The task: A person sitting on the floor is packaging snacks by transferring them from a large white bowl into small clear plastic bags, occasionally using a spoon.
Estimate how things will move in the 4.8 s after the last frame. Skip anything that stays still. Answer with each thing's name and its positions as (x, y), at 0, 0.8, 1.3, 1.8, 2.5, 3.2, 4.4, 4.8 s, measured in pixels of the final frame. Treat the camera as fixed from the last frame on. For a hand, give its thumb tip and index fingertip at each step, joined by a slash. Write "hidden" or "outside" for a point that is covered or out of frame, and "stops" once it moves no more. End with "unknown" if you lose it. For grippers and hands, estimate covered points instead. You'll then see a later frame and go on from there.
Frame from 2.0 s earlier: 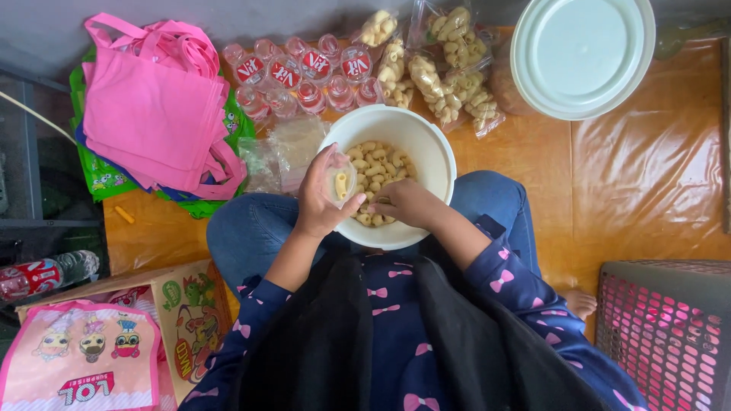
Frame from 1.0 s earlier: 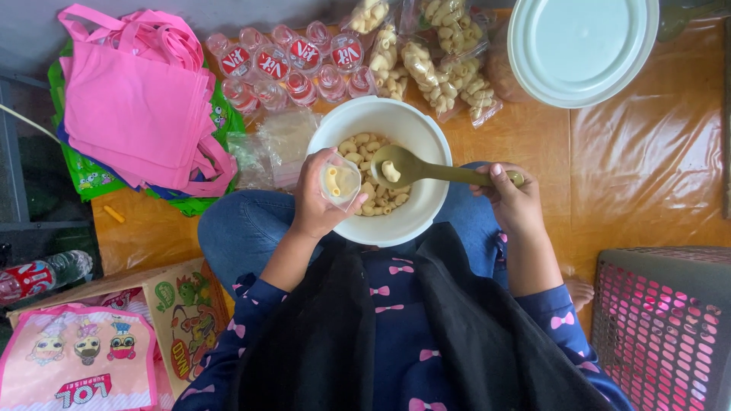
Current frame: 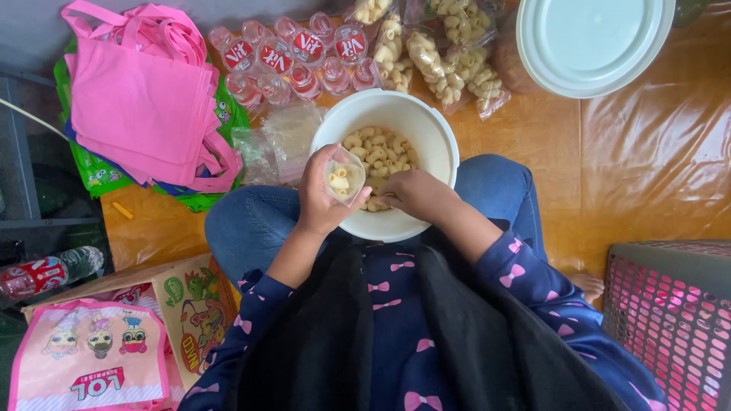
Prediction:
olive green plastic spoon: (378, 192) (437, 181) (456, 162) (424, 167) (391, 203) (453, 166) (408, 197) (460, 172)
right hand: (384, 199)/(388, 199) (484, 163)/(477, 168) (536, 176)/(535, 177) (438, 184)/(439, 181) (391, 198)/(395, 191) (513, 188)/(501, 185) (412, 190)/(410, 187) (509, 165)/(496, 166)

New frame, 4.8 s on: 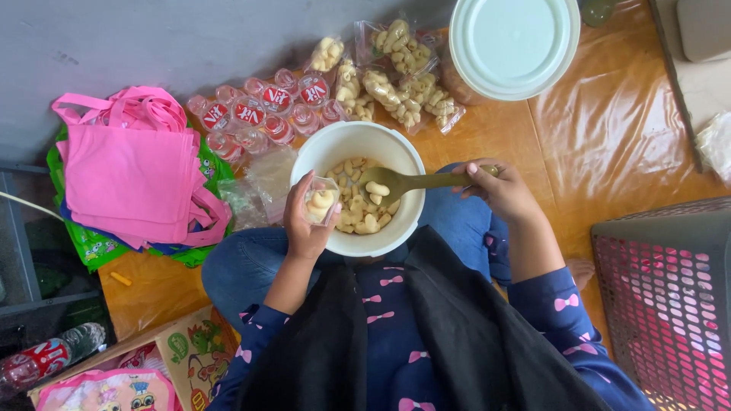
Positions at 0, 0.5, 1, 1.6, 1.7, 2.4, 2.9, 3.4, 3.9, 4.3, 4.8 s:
olive green plastic spoon: (427, 180) (424, 167) (392, 183) (357, 189) (358, 196) (426, 190) (424, 173) (376, 192) (372, 218) (396, 203) (399, 175)
left hand: (340, 205)/(311, 172) (343, 206)/(314, 172) (347, 207)/(316, 173) (341, 206)/(313, 173) (341, 206)/(312, 172) (342, 206)/(316, 174) (348, 209)/(319, 173) (324, 195)/(329, 183) (341, 206)/(311, 175) (338, 208)/(306, 175) (348, 210)/(316, 176)
right hand: (468, 166)/(457, 170) (478, 155)/(470, 159) (438, 207)/(428, 203) (354, 196)/(365, 192) (356, 201)/(369, 197) (470, 157)/(458, 169) (492, 160)/(478, 172) (397, 204)/(394, 200) (387, 214)/(388, 209) (423, 175)/(422, 184) (450, 181)/(444, 183)

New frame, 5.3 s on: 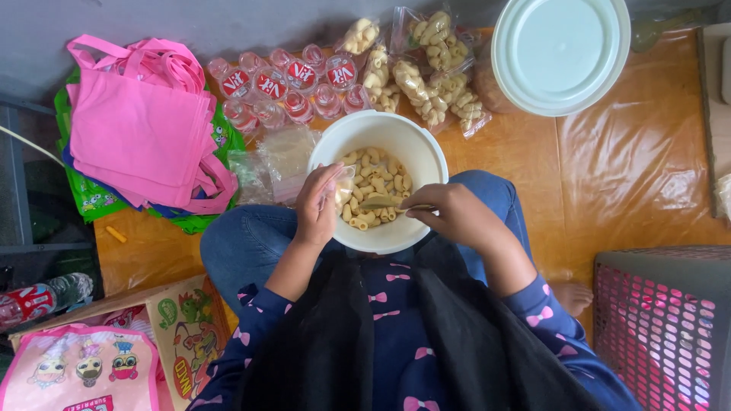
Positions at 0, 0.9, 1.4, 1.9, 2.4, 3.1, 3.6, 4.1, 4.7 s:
olive green plastic spoon: (394, 204) (388, 208) (453, 188) (419, 159) (377, 171) (419, 195) (446, 176) (449, 166) (403, 155)
left hand: (334, 183)/(342, 166) (359, 197)/(324, 163) (366, 197)/(328, 165) (353, 187)/(341, 167) (346, 184)/(349, 166) (358, 196)/(326, 164) (359, 195)/(332, 163) (364, 199)/(336, 164) (354, 186)/(350, 167)
right hand: (408, 213)/(402, 206) (399, 191)/(395, 189) (524, 168)/(501, 173) (432, 175)/(429, 170) (373, 173)/(374, 171) (444, 171)/(431, 179) (504, 147)/(482, 156) (512, 141)/(488, 149) (412, 170)/(409, 165)

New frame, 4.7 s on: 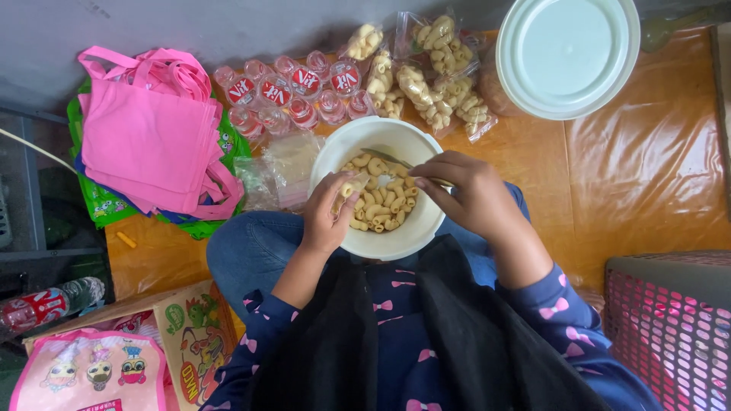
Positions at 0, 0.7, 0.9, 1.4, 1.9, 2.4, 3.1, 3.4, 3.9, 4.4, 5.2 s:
olive green plastic spoon: (405, 164) (387, 212) (418, 206) (447, 179) (422, 178) (391, 197) (443, 197) (449, 189) (420, 205) (415, 195) (394, 191)
left hand: (358, 194)/(353, 175) (352, 196)/(341, 169) (349, 196)/(344, 174) (363, 205)/(337, 169) (367, 206)/(343, 173) (371, 206)/(348, 172) (367, 207)/(345, 174) (370, 209)/(346, 174) (373, 210)/(346, 172) (368, 208)/(341, 173) (370, 209)/(348, 173)
right hand: (414, 179)/(411, 174) (389, 207)/(392, 206) (442, 178)/(434, 187) (508, 153)/(485, 166) (455, 213)/(444, 201) (390, 198)/(394, 198) (483, 165)/(468, 175) (511, 155)/(489, 166) (469, 212)/(449, 207) (452, 251)/(443, 234) (405, 228)/(406, 197)

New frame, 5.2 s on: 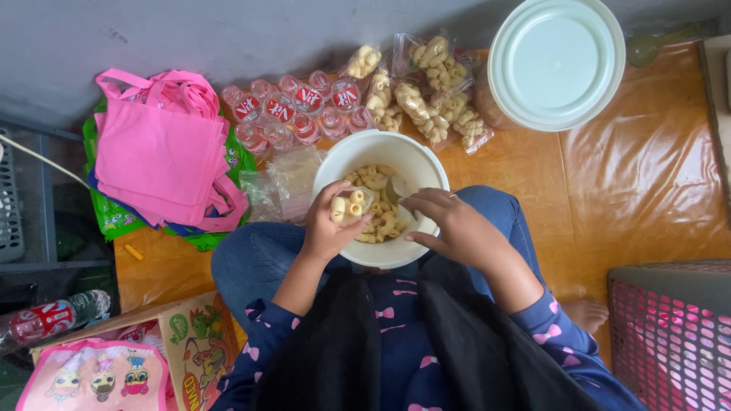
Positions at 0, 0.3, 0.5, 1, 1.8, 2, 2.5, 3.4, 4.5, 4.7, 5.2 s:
small clear zip bag of snacks: (348, 207) (351, 209) (355, 210) (354, 209) (362, 211) (367, 209) (361, 210) (363, 226) (360, 231) (362, 240) (363, 256)
left hand: (371, 218)/(349, 183) (368, 222)/(350, 181) (369, 222)/(351, 182) (375, 226)/(354, 182) (376, 242)/(330, 171) (384, 246)/(356, 182) (373, 235)/(359, 195) (374, 251)/(365, 207) (364, 242)/(365, 199) (360, 231)/(363, 204) (358, 227)/(377, 217)
right hand: (404, 234)/(404, 204) (360, 246)/(361, 223) (357, 217)/(362, 202) (362, 203)/(367, 191) (379, 204)/(378, 201) (384, 203)/(385, 201) (378, 231)/(390, 230) (380, 243)/(390, 249) (374, 238)/(381, 233) (369, 244)/(373, 223) (371, 236)/(369, 227)

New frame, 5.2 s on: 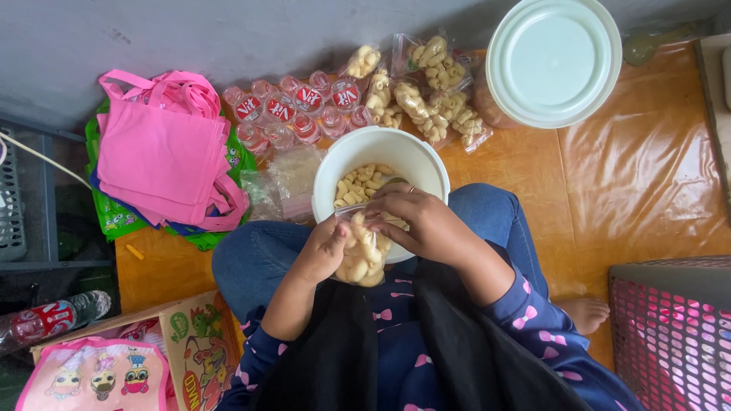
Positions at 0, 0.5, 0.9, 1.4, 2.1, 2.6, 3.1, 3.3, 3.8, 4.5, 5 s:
small clear zip bag of snacks: (361, 248) (363, 243) (354, 238) (354, 241) (359, 244) (362, 238) (368, 235) (362, 234) (391, 229) (366, 248) (344, 267)
large white plastic bowl: (380, 194) (380, 194) (380, 194) (380, 194) (380, 194) (380, 194) (380, 194) (380, 194) (380, 194) (343, 206) (341, 211)
left hand: (356, 219)/(375, 211) (382, 237)/(376, 208) (360, 220)/(358, 214) (358, 224)/(357, 217) (353, 224)/(355, 218) (348, 219)/(349, 219) (345, 220)/(355, 224) (328, 216)/(338, 221) (364, 211)/(371, 202) (301, 217)/(285, 200) (296, 220)/(286, 204)
right hand: (369, 227)/(367, 218) (370, 226)/(369, 219) (376, 228)/(378, 214) (375, 226)/(378, 220) (366, 225)/(368, 221) (367, 215)/(368, 215) (369, 222)/(366, 214) (378, 222)/(383, 213) (388, 253)/(384, 203) (374, 266)/(366, 235) (367, 286)/(345, 250)

